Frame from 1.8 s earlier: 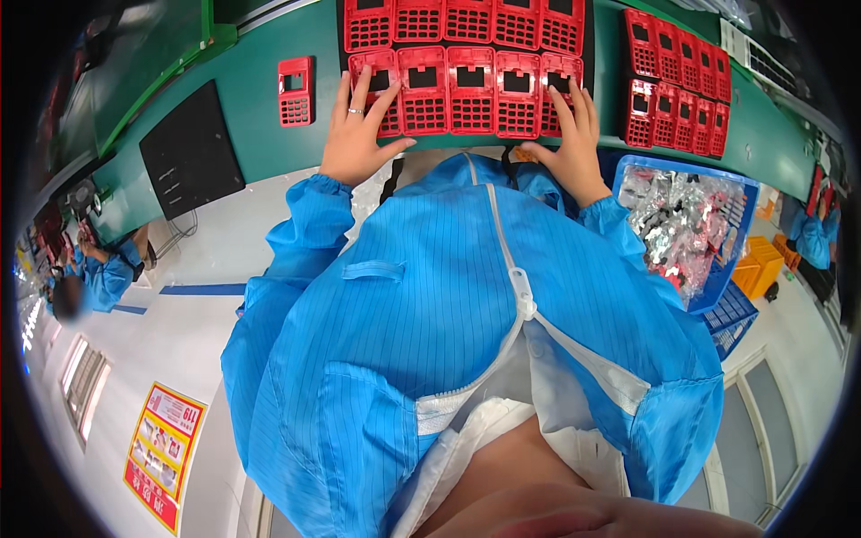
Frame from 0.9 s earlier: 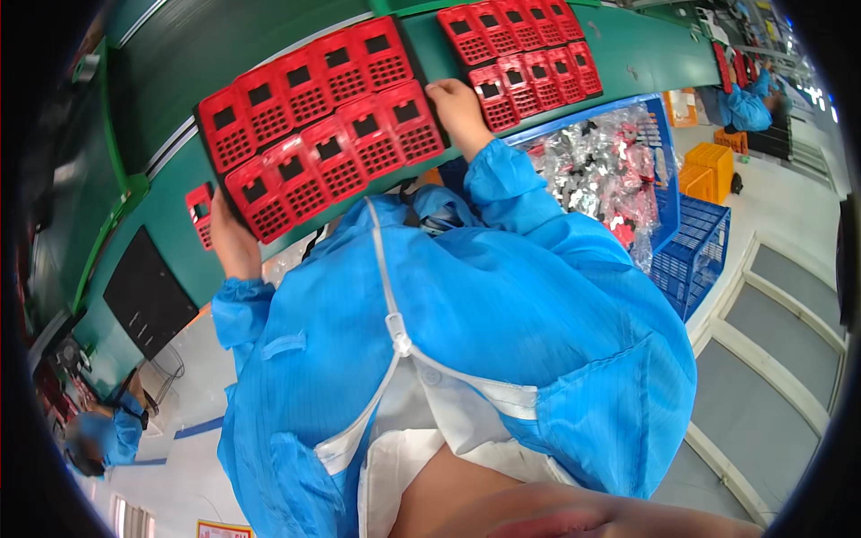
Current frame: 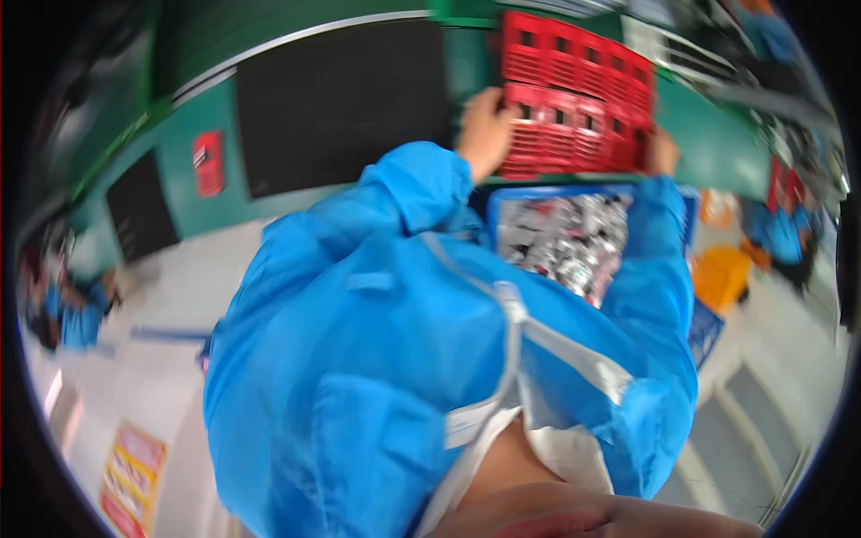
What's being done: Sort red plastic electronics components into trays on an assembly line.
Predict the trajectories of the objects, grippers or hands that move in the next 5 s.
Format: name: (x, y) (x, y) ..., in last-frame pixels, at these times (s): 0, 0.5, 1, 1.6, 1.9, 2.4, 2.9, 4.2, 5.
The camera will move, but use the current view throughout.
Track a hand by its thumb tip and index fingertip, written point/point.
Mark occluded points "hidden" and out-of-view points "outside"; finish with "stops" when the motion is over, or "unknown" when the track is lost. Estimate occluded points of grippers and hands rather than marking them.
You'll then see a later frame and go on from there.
red phone casing: (209, 163) (212, 160) (257, 86) (250, 95) stops
bunch of red phone casings: hidden hidden hidden hidden hidden hidden (573, 272) (541, 270) (535, 306)
clear plastic bag: hidden hidden hidden hidden hidden hidden hidden (559, 280) (550, 345)
left hand: (524, 107)/(517, 98) (228, 173)/(204, 166) (256, 102)/(244, 84) (282, 121)/(262, 92) (398, 178)/(396, 142) (406, 194)/(405, 160) (394, 197)/(390, 167) (568, 253)/(572, 265) (546, 368)/(573, 263)
right hand: (667, 131)/(663, 130) (382, 158)/(378, 147) (383, 214)/(388, 202) (546, 312)/(560, 311) (535, 263)/(566, 248) (563, 260)/(581, 247) (600, 267)/(616, 263) (586, 299)/(598, 296) (521, 367)/(587, 302)

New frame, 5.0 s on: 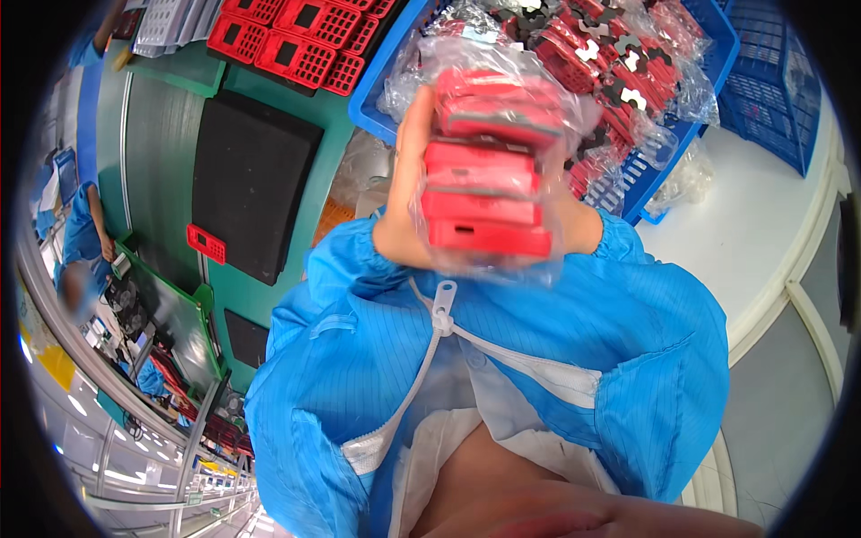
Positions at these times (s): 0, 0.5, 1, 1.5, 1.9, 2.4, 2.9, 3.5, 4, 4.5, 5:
bunch of red phone casings: (491, 164) (462, 176) (489, 167) (442, 53) (483, 43) (503, 54) (476, 98) (450, 173) (442, 192) (432, 211) (438, 220)
clear plastic bag: (504, 87) (487, 97) (596, 16) hidden hidden hidden hidden hidden hidden hidden hidden
clear plastic bag: (484, 215) (427, 179) (437, 172) (429, 75) (471, 64) (491, 118) (625, 162) hidden hidden hidden hidden
left hand: (491, 256)/(425, 94) (379, 156)/(443, 132) (372, 117)/(425, 94) (370, 52)/(412, 29) (422, 34)/(477, 23) (429, 31)/(485, 25) (424, 69)/(474, 47) (388, 196)/(448, 121) (386, 208)/(436, 171) (400, 243)/(432, 193) (413, 264)/(439, 163)
right hand: (484, 266)/(487, 113) (500, 93)/(501, 55) outside (488, 159)/(512, 108) (484, 111)/(510, 98) (490, 182)/(521, 169) (749, 190)/(754, 175) (509, 84)/(489, 52) (473, 133)/(454, 122) (502, 123)/(515, 129) (491, 123)/(501, 123)

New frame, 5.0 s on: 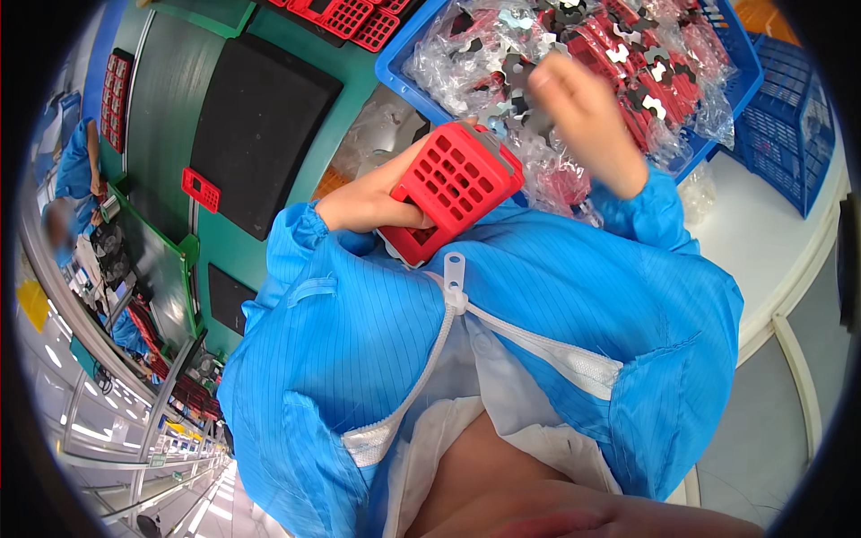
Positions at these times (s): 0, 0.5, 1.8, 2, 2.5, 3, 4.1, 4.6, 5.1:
bunch of red phone casings: (451, 186) (448, 173) (485, 42) (532, 30) outside outside outside (542, 11) (543, 74)
left hand: (425, 222)/(465, 123) (428, 208)/(449, 151) (443, 46)/(491, 35) (500, 25)/(544, 15) outside outside outside (515, 31)/(547, 9) (527, 112)/(546, 87)
right hand: (525, 91)/(534, 94) (524, 78)/(526, 102) (529, 163)/(526, 174) (537, 127)/(538, 137) (587, 99)/(599, 124) (617, 97)/(626, 110) (591, 55)/(607, 73) (616, 50)/(580, 17) (553, 106)/(539, 80)

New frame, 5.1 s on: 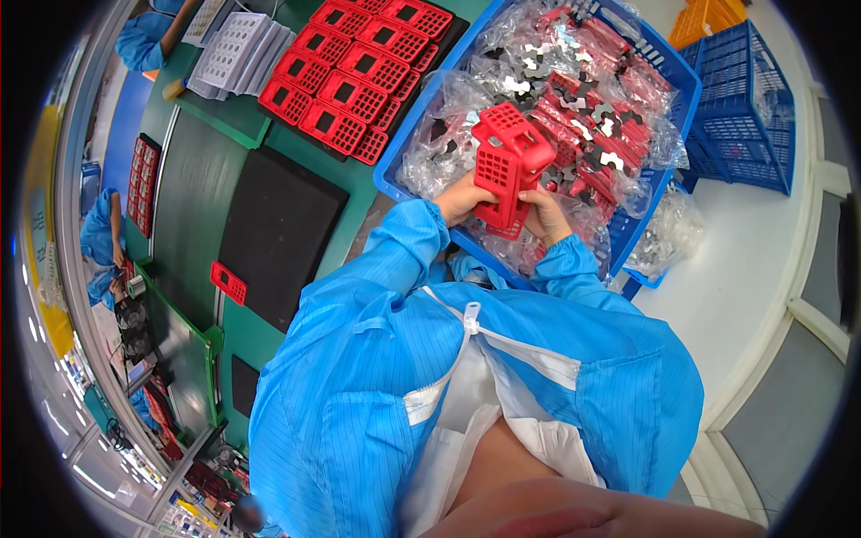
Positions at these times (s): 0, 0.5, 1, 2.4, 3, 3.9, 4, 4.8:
bunch of red phone casings: (509, 164) (446, 176) (302, 242) (277, 276) (290, 263) (263, 283) (280, 283) (263, 267)
red phone casing: hidden (527, 185) (433, 147) (234, 258) stops
red phone casing: hidden (496, 155) (480, 99) (297, 199) (301, 200) (252, 237) (241, 246) (241, 246)
red phone casing: hidden hidden hidden (253, 273) (272, 256) (239, 293) (249, 281) (279, 199)
small clear plastic bag: hidden hidden hidden (321, 230) (336, 205) hidden hidden hidden
left hand: (501, 200)/(513, 175) (446, 177)/(457, 161) (292, 252)/(291, 222) (267, 285)/(257, 268) (285, 268)/(272, 248) (252, 295)/(248, 281) (262, 291)/(261, 276) (252, 277)/(248, 262)
right hand: (522, 190)/(508, 170) (542, 154)/(508, 150) (449, 100)/(429, 109) (305, 213)/(278, 201) (353, 196)/(350, 180) (264, 240)/(253, 233) (253, 269)/(251, 257) (308, 212)/(296, 206)

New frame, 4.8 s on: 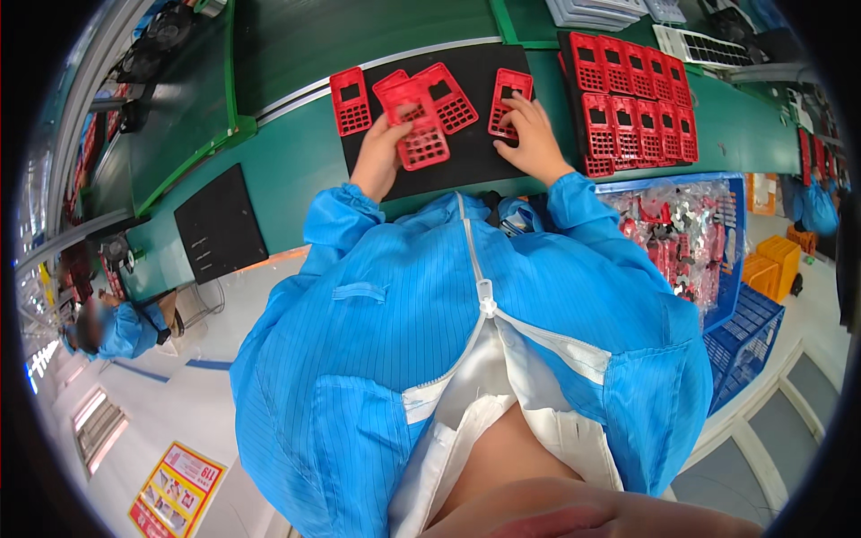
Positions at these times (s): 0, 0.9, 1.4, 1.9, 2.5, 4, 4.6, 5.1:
bunch of red phone casings: (416, 125) (467, 77) stops
red phone casing: (447, 98) (446, 91) (430, 86) stops
red phone casing: (510, 104) (542, 82) (500, 77) stops
red phone casing: (634, 238) (634, 238) (634, 238) (634, 238) (634, 238) (378, 181) (362, 180) (364, 172)
red phone casing: hidden hidden hidden hidden hidden hidden (408, 197) (401, 160)
left hand: (408, 123)/(413, 106) (462, 120)/(443, 79) (401, 132)/(386, 93) (431, 127)/(397, 85) (456, 149)/(446, 117) (384, 195)/(354, 173) (382, 214)/(372, 189) (383, 212)/(378, 186)
right hand: (507, 137)/(510, 124) (529, 97)/(532, 84) (490, 118)/(487, 78) (491, 126)/(502, 88) (624, 243)/(649, 229) (693, 218)/(694, 207) (440, 214)/(427, 182) (427, 206)/(423, 167)

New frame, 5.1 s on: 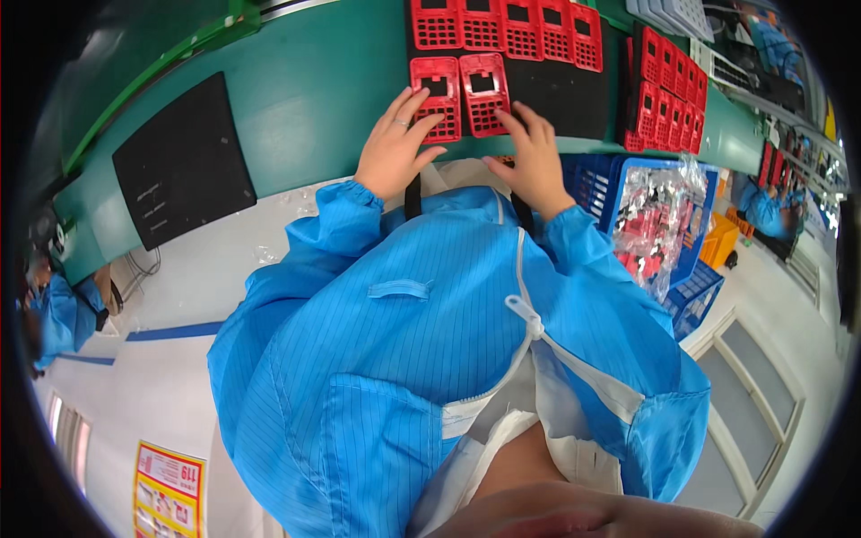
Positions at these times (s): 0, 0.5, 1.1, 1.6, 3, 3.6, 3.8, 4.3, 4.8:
red phone casing: (436, 98) (467, 93) (526, 121) stops
bunch of red phone casings: hidden hidden (633, 214) (668, 241) (637, 245) (644, 228) (643, 224) (631, 245) (634, 248)
clear plastic bag: hidden hidden hidden (668, 245) (657, 215) hidden hidden hidden hidden
small clear plastic bag: hidden hidden hidden hidden (644, 255) (657, 223) (667, 233) (655, 257) (671, 219)
left hand: (439, 148)/(440, 117) (449, 137)/(449, 102) (580, 204)/(597, 188) (660, 253)/(672, 226) (643, 235)/(644, 231) (644, 215)/(646, 210) (641, 207)/(643, 205) (639, 232)/(639, 239) (644, 240)/(641, 235)
right hand: (490, 148)/(501, 106) (593, 195)/(602, 183) (624, 218)/(637, 217) (658, 250)/(667, 234) (674, 221)/(669, 226) (666, 235)/(670, 216) (665, 244)/(672, 229) (684, 259)/(685, 251) (689, 226)/(688, 223)

